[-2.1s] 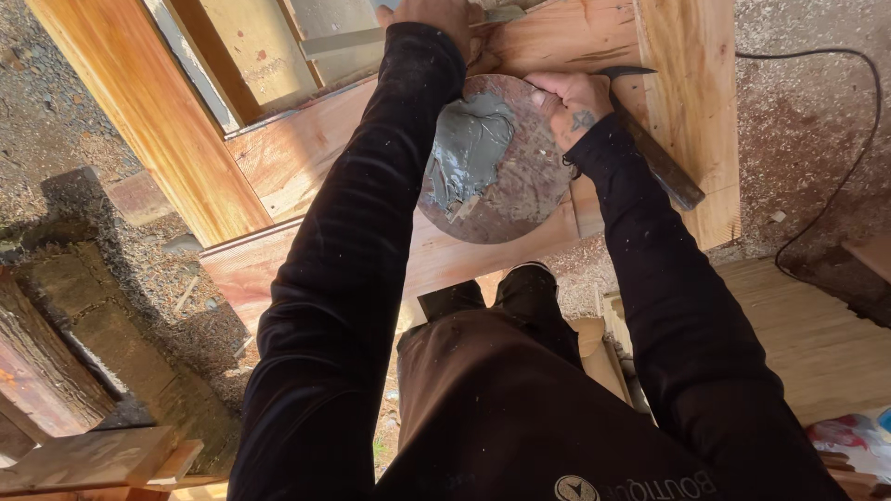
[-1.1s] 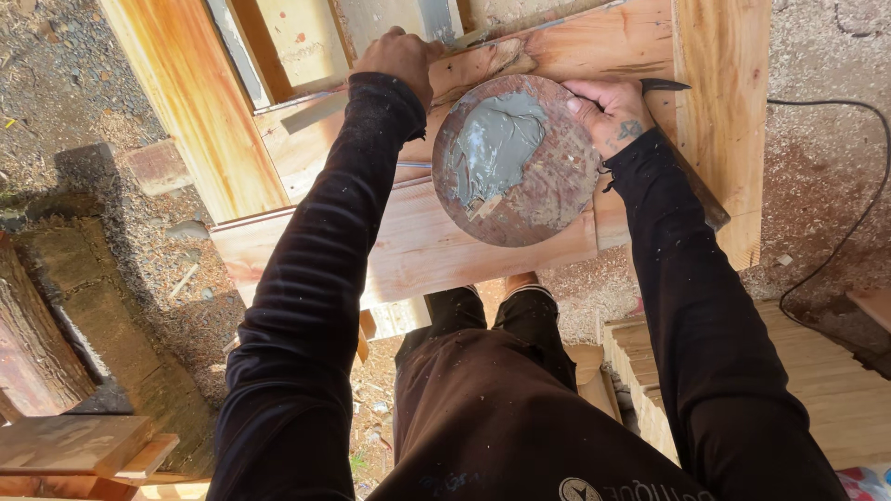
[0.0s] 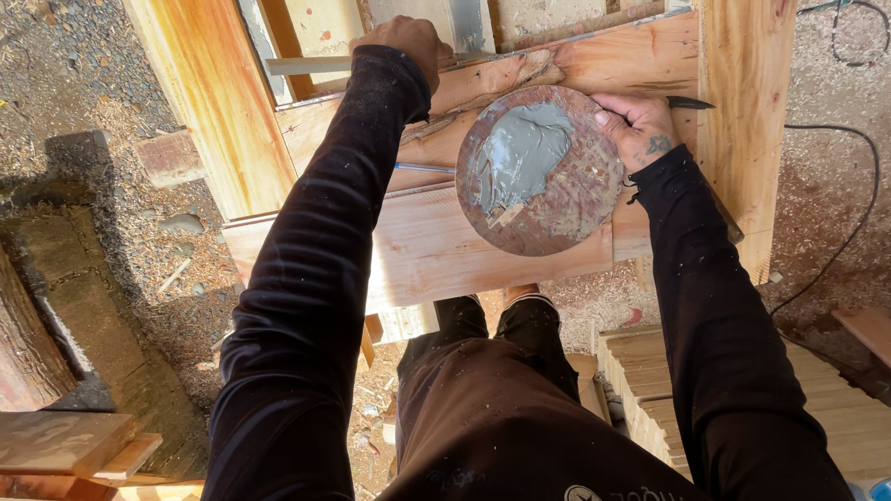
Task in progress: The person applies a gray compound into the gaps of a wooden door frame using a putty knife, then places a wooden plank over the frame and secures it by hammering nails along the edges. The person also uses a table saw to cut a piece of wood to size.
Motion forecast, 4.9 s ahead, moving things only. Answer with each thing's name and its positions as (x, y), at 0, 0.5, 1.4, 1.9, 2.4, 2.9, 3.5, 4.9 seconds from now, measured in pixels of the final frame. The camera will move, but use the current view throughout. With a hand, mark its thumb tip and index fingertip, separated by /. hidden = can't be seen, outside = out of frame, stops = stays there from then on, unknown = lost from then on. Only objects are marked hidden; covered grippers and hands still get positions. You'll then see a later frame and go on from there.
long thin putty blade: (380, 61) (355, 53) (389, 199) (496, 84) (552, 24) outside (449, 24) (432, 53)
left hand: (417, 61)/(446, 48) (393, 57)/(424, 46) (413, 199)/(448, 166) (534, 78)/(554, 53) (575, 29)/(604, 13) outside (491, 28)/(504, 19) (489, 49)/(502, 37)

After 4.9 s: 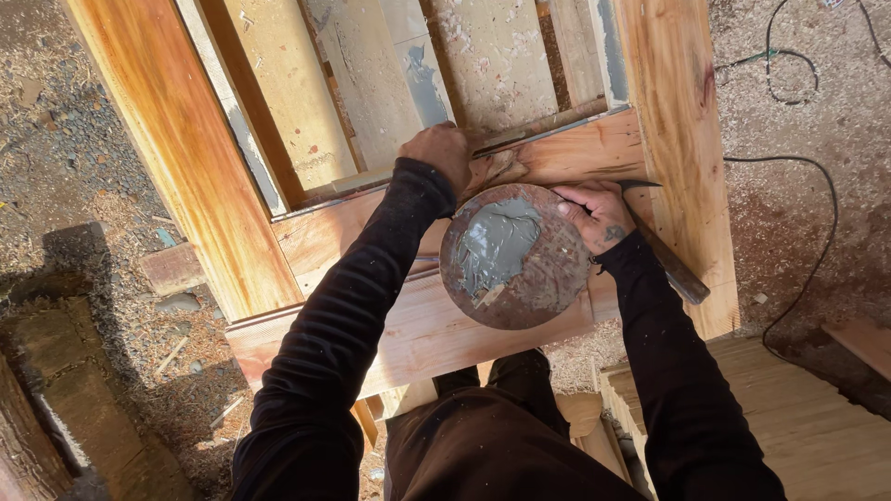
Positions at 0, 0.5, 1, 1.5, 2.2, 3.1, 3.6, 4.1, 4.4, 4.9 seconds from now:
round plate with gray putty: (514, 256) (513, 257) (515, 254) (514, 254) (516, 254) (513, 273) outside outside outside hidden
long thin putty blade: (411, 167) (422, 170) (403, 161) (384, 175) (377, 244) (390, 273) (392, 182) outside outside outside
left hand: (460, 161)/(471, 148) (459, 166)/(472, 155) (431, 166)/(455, 148) (411, 178)/(431, 165) (362, 252)/(360, 212) (422, 294)/(404, 275) (397, 200)/(377, 169) (463, 18)/outside outside (309, 300)/(297, 304)
right hand: (558, 207)/(558, 189) (559, 207)/(557, 189) (559, 207)/(557, 189) (559, 204)/(555, 185) (564, 200)/(559, 185) (563, 244)/(553, 208) outside outside outside (607, 247)/(605, 244)

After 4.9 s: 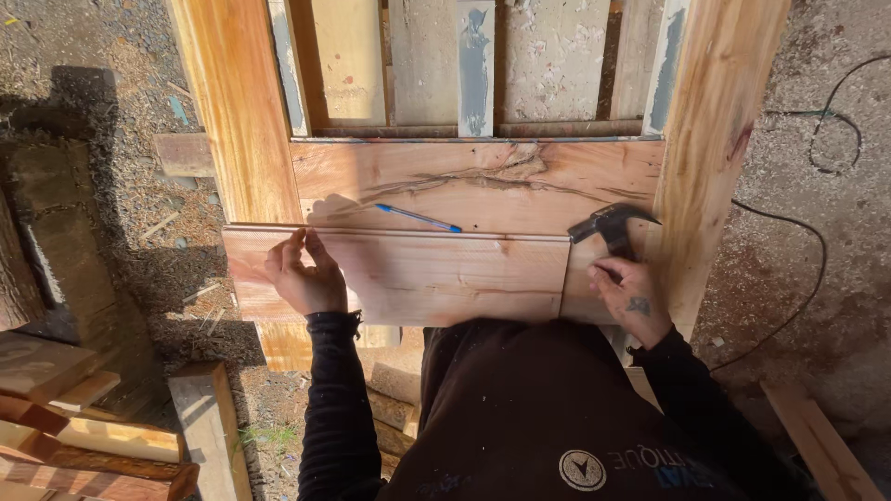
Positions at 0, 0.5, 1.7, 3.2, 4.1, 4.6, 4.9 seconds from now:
wide pinkish wooden plank: (397, 277) (400, 273) (455, 68) (475, 75) (473, 69) (496, 73) (496, 64)
claw hammer: (620, 250) (620, 250) (620, 250) (620, 250) (629, 267) (448, 159) (280, 34)
left hand: (306, 230)/(294, 229) (255, 250)/(202, 261) (300, 10)/outside outside/(405, 7) (645, 271)/(632, 238) (463, 163)/(423, 103) (315, 45)/(287, 16)
right hand: (591, 264)/(591, 260) (550, 296)/(546, 283) (686, 21)/outside (569, 46)/(592, 1) outside (542, 4)/outside (521, 3)/(552, 6)

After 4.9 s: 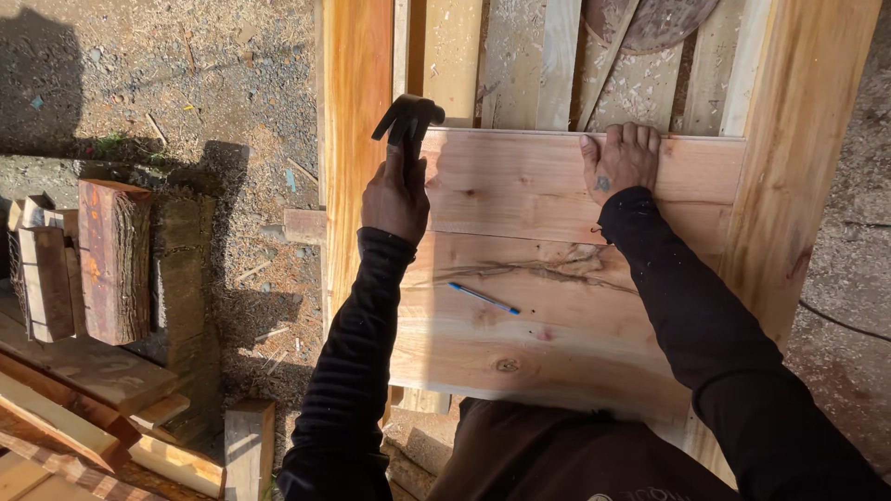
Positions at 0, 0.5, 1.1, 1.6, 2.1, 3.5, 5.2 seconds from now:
claw hammer: (404, 160) (403, 181) (389, 86) (412, 52) (664, 87) (554, 372) outside
left hand: (429, 173)/(413, 152) (411, 175)/(407, 143) (406, 51)/(405, 40) (443, 46)/(448, 27) (697, 73)/(702, 44) (563, 388)/(568, 353) outside
right hand: (589, 146)/(616, 148) (590, 141)/(616, 145) (589, 149)/(614, 153) (589, 147)/(613, 144) (601, 155)/(619, 143) (710, 303)/(708, 287) unknown

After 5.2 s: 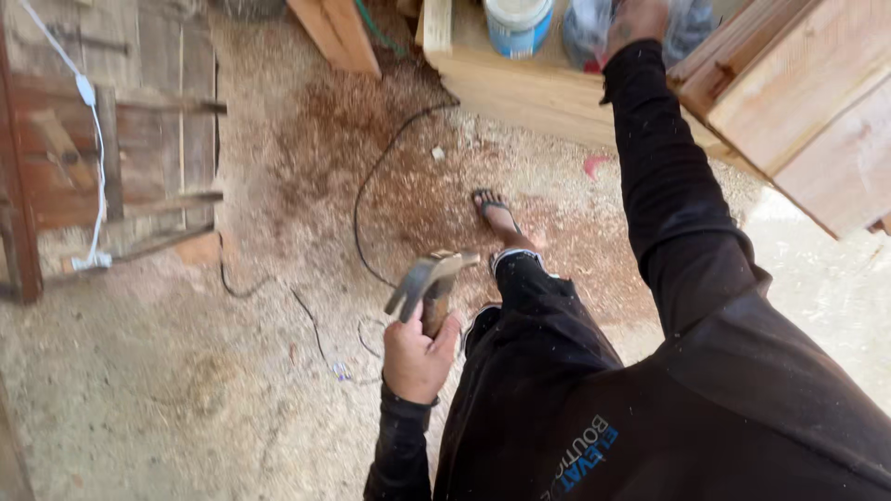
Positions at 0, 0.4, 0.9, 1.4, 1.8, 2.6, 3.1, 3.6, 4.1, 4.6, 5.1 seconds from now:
claw hammer: (434, 299) (419, 244) (415, 239) (406, 237) (402, 241) (340, 367) outside outside outside outside outside
small bunch of nails: hidden hidden hidden hidden (624, 10) hidden hidden hidden outside outside outside
left hand: (458, 319)/(439, 296) (436, 266)/(422, 255) (430, 258)/(416, 245) (420, 257)/(407, 235) (421, 256)/(409, 238) (366, 379)/(350, 363) outside outside outside outside outside

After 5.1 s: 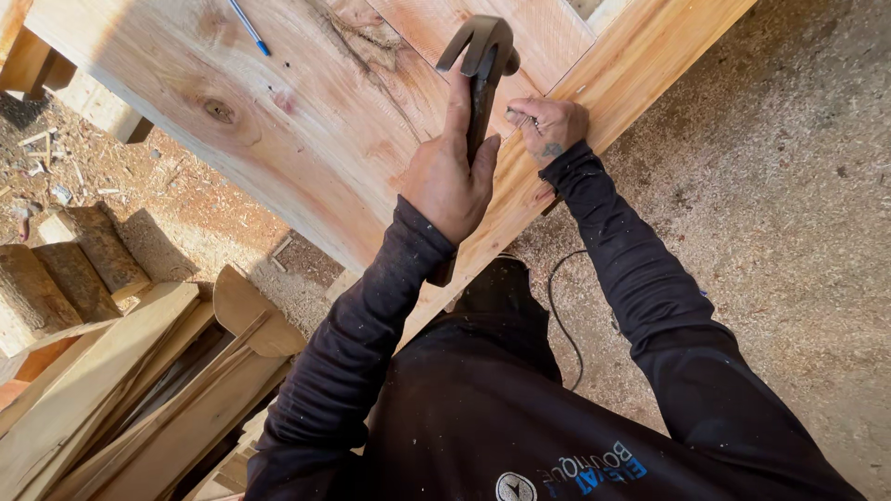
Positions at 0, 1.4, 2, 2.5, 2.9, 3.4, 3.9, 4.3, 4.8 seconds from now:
claw hammer: (471, 125) (465, 126) (494, 187) (493, 136) (479, 169) (310, 269) (97, 305) (7, 131) outside
small bunch of nails: (525, 118) (555, 91) (559, 103) (564, 89) (541, 85) (363, 250) (243, 211) (124, 172) outside
left hand: (490, 149)/(446, 75) (492, 149)/(451, 91) (503, 175)/(464, 120) (514, 174)/(491, 138) (486, 189)/(474, 173) (333, 277)/(333, 268) (129, 322)/(117, 303) (49, 160)/(40, 149) outside
right hand: (508, 109)/(510, 103) (543, 69)/(544, 65) (542, 80)/(548, 84) (548, 78)/(552, 82) (534, 80)/(539, 81) (367, 214)/(366, 253) (133, 294)/(171, 302) (104, 178)/(120, 170) outside

